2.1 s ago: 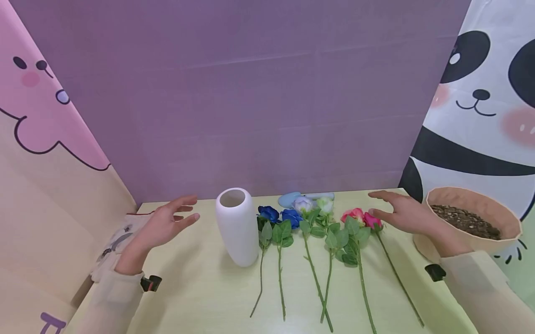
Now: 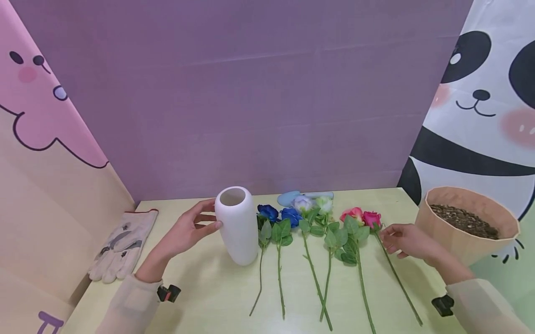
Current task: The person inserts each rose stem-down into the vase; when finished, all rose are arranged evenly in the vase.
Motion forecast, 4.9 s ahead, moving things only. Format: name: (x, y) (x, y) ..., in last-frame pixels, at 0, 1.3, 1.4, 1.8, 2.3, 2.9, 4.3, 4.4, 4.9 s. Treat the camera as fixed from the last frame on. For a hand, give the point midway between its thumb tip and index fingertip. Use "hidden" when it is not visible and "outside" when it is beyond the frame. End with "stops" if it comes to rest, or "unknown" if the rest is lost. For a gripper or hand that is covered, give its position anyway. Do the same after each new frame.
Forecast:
magenta rose with bare stem: (372, 220) (372, 220) (372, 220) (373, 220) (374, 221) (377, 219) (370, 187) (372, 184) (379, 176)
right hand: (387, 236) (391, 247) (392, 247) (392, 251) (390, 253) (389, 250) (368, 216) (367, 215) (362, 206)

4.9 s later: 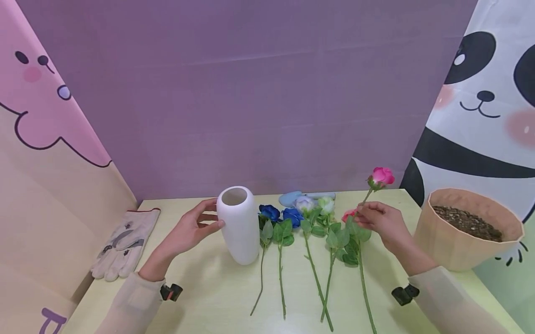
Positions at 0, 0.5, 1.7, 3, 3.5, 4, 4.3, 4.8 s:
magenta rose with bare stem: (381, 177) (384, 174) (383, 163) (367, 147) (360, 145) (346, 142) (333, 140) (318, 141)
right hand: (364, 207) (358, 199) (347, 182) (328, 163) (321, 162) (307, 162) (297, 165) (287, 168)

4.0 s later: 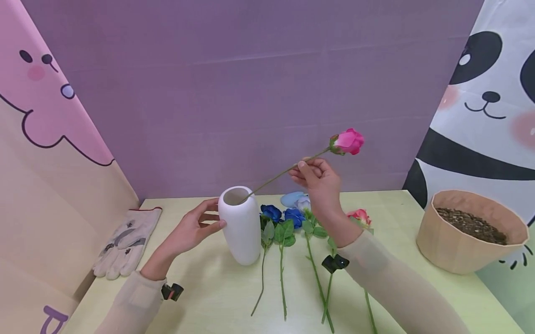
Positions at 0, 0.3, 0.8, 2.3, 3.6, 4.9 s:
magenta rose with bare stem: (349, 142) (336, 141) (320, 141) (276, 134) (253, 144) (229, 192)
right hand: (309, 162) (299, 165) (289, 168) (265, 178) (258, 188) (301, 198)

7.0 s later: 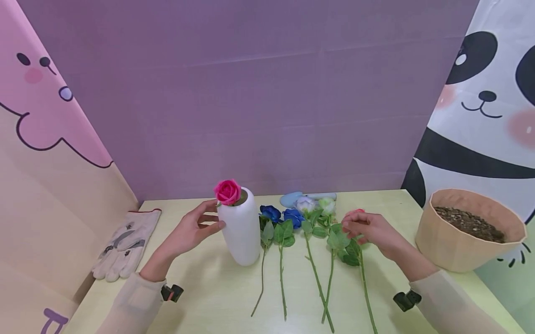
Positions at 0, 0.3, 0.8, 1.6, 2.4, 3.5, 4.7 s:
coral pink rose with leafy stem: (354, 214) (354, 214) (354, 214) (354, 214) (357, 216) (363, 207) (373, 183)
right hand: (350, 221) (356, 227) (362, 237) (370, 248) (366, 254) (368, 245) (359, 218)

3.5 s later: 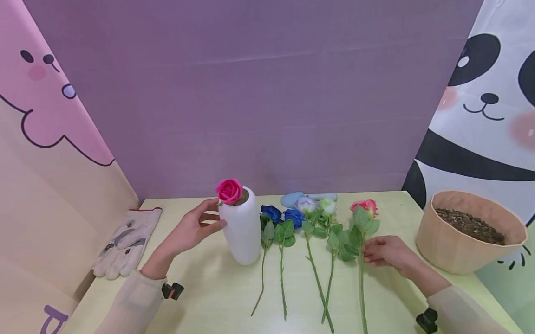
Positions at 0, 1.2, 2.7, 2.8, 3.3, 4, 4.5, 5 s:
coral pink rose with leafy stem: (364, 208) (374, 184) (380, 156) (380, 154) (381, 147) (381, 135) (377, 131) (375, 131)
right hand: (368, 246) (359, 219) (348, 186) (347, 184) (343, 175) (339, 162) (334, 156) (331, 155)

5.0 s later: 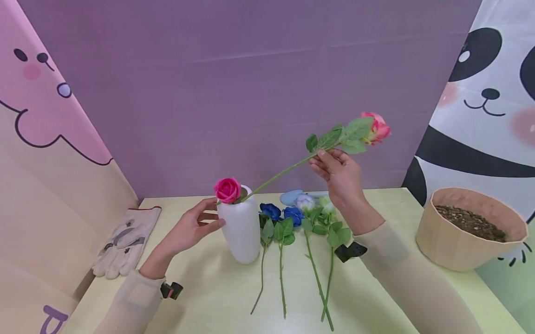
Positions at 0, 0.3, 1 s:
coral pink rose with leafy stem: (374, 128) (363, 127) (338, 125)
right hand: (330, 153) (321, 154) (297, 161)

